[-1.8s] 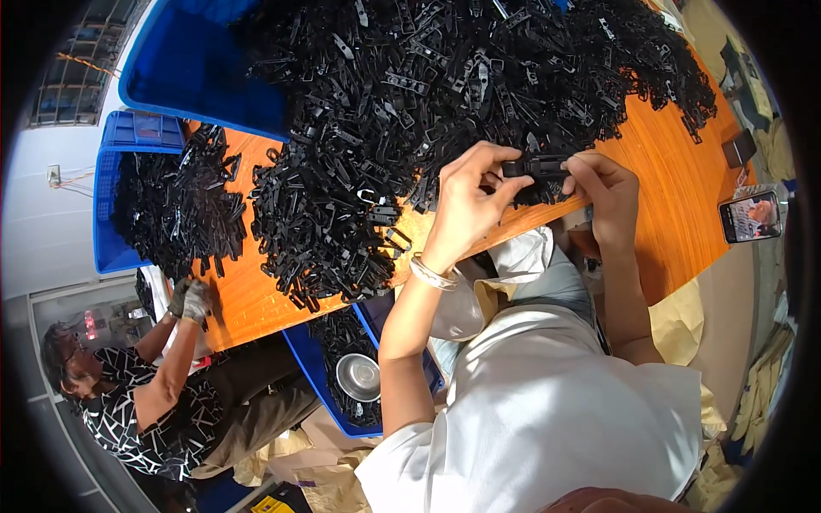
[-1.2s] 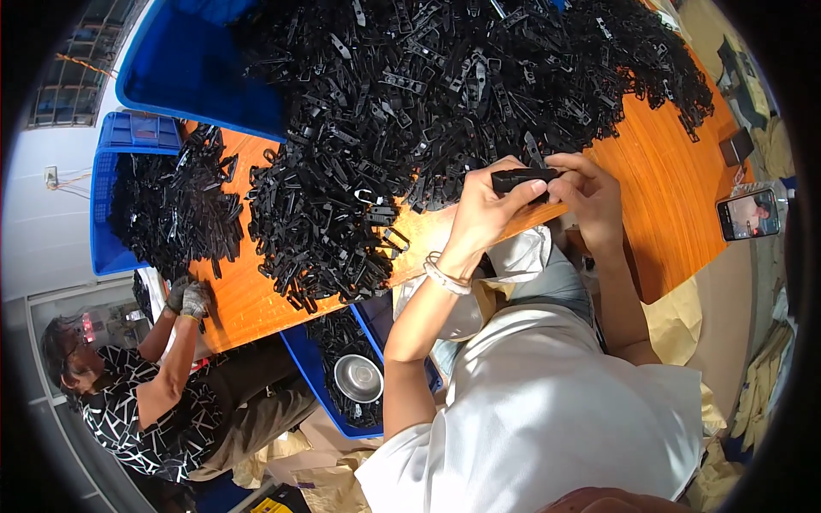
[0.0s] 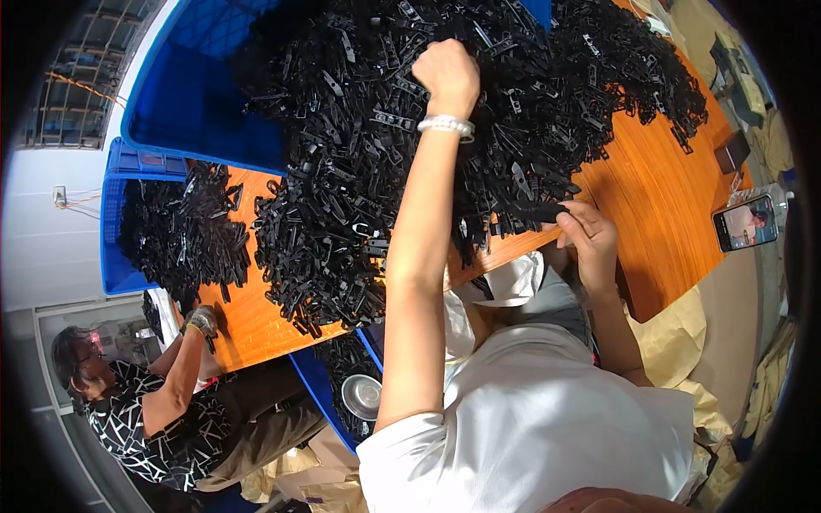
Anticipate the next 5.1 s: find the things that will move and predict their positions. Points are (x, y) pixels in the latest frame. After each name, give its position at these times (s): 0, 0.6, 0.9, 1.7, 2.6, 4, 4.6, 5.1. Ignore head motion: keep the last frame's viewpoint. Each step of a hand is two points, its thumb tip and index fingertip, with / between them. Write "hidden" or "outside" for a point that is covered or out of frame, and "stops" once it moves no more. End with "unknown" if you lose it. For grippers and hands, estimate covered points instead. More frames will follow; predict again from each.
black plastic clip assembly: (541, 213) (525, 208) (522, 215) (476, 294) hidden hidden hidden hidden
black plastic clip lever: hidden (513, 176) (516, 195) hidden hidden hidden hidden hidden
black plastic clip assembly: hidden hidden hidden hidden (576, 167) (564, 234) (595, 207) (555, 211)
left hand: (465, 57)/(451, 58) (495, 176)/(506, 172) (518, 229)/(509, 195) (406, 269)/(400, 271) (435, 256)/(420, 247) (563, 249)/(558, 214) (533, 180)/(532, 168) (525, 194)/(522, 195)
right hand: (561, 216)/(556, 206) (550, 209)/(545, 193) (546, 218)/(540, 200) (495, 287)/(486, 280) (581, 164)/(582, 166) (581, 246)/(575, 233) (611, 212)/(606, 203) (574, 223)/(573, 213)

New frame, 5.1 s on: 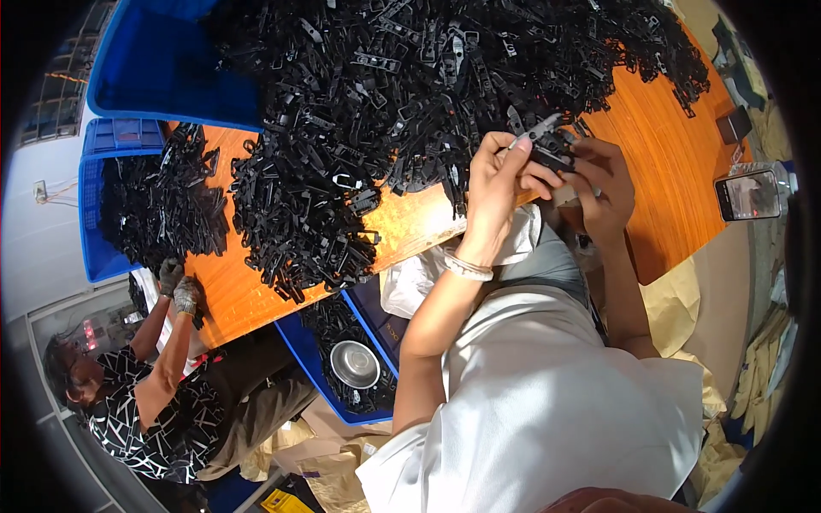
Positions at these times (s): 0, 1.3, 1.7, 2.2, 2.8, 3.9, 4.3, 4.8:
black plastic clip assembly: (554, 159) (527, 177) (529, 173) (522, 168) (523, 171) (510, 187) (524, 173) (493, 206)
black plastic clip lever: (536, 131) (497, 135) (513, 144) hidden hidden hidden hidden hidden
left hand: (523, 138)/(519, 140) (495, 169)/(474, 162) (478, 154)/(483, 140) (469, 146)/(499, 181) (470, 149)/(502, 189) (531, 188)/(531, 204) (470, 117)/(470, 116) (462, 101)/(460, 98)
right hand: (575, 172)/(575, 161) (547, 193)/(544, 175) (552, 184)/(550, 171) (545, 168)/(545, 162) (552, 164)/(547, 164) (542, 189)/(534, 176) (550, 177)/(546, 168) (509, 206)/(504, 197)

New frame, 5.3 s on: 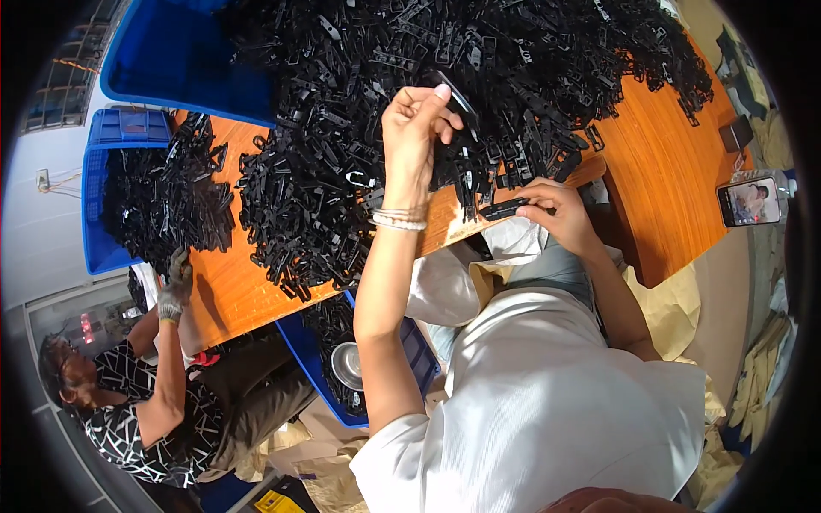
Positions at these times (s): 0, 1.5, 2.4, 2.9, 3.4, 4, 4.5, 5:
black plastic clip assembly: (504, 208) (501, 225) (492, 249) hidden hidden hidden hidden hidden
black plastic clip lever: (457, 97) (497, 205) hidden hidden hidden hidden hidden hidden
black plastic clip frame: (594, 137) (594, 137) (594, 137) (594, 137) (595, 138) (522, 219) (559, 219) (541, 193)
left hand: (444, 90)/(439, 91) (488, 215)/(489, 195) (405, 220)/(396, 203) (405, 203)/(392, 201) (422, 193)/(398, 175) (513, 193)/(536, 212) (502, 199)/(509, 200) (461, 181)/(460, 178)
right hand: (523, 212)/(519, 201) (521, 226)/(514, 208) (509, 243)/(501, 231) (514, 246)/(507, 235) (602, 143)/(607, 139) (549, 220)/(541, 216) (576, 218)/(571, 212) (562, 195)/(554, 187)

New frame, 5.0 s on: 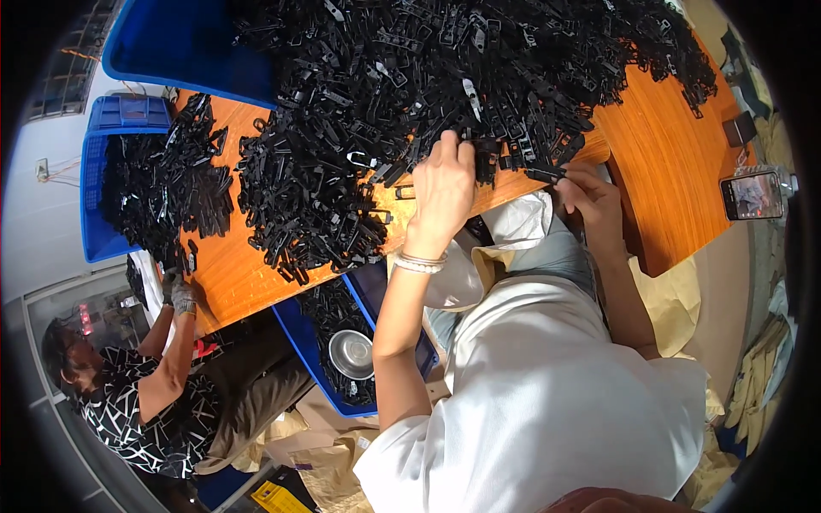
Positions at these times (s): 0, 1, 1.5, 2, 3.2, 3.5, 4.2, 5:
black plastic clip frame: (545, 174) (514, 173) (567, 133) (567, 132) (503, 194) (492, 201) hidden hidden
black plastic clip lever: hidden hidden hidden (458, 30) (500, 174) hidden hidden hidden
black plastic clip frame: (407, 192) (407, 192) (407, 192) (407, 192) (407, 192) (407, 192) (410, 191) (494, 181)
left hand: (464, 162)/(463, 159) (527, 181)/(524, 178) (487, 19)/(484, 17) (452, 15)/(446, 17) (506, 209)/(499, 174) (499, 220)/(496, 190) (417, 200)/(412, 197) (492, 188)/(489, 164)
right hand: (566, 178)/(558, 171) (540, 189)/(537, 171) (585, 147)/(576, 136) (584, 144)/(574, 131) (532, 192)/(522, 159) (523, 201)/(516, 177) (598, 141)/(597, 136) (639, 126)/(639, 120)

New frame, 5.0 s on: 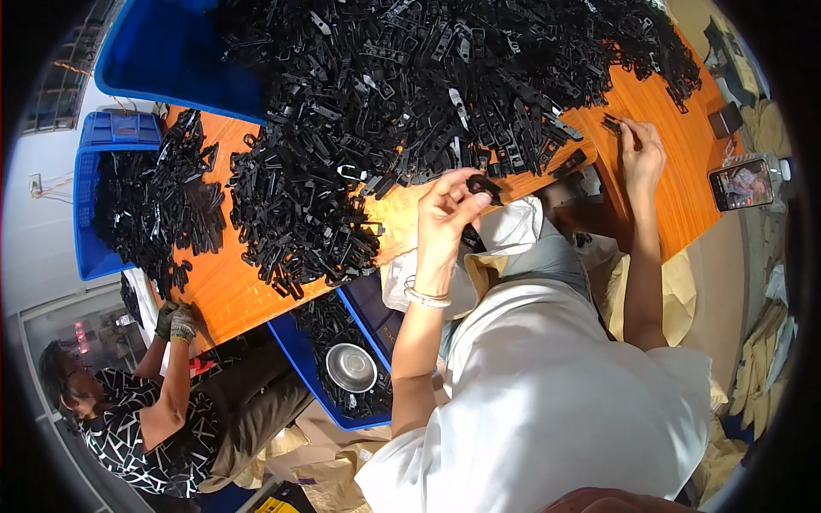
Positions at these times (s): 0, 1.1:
black plastic clip frame: (484, 189) (633, 166)
small black plastic clip part: (613, 124) (632, 166)
left hand: (482, 196)/(478, 172) (571, 179)/(572, 171)
right hand: (624, 126)/(624, 119) (640, 183)/(638, 173)

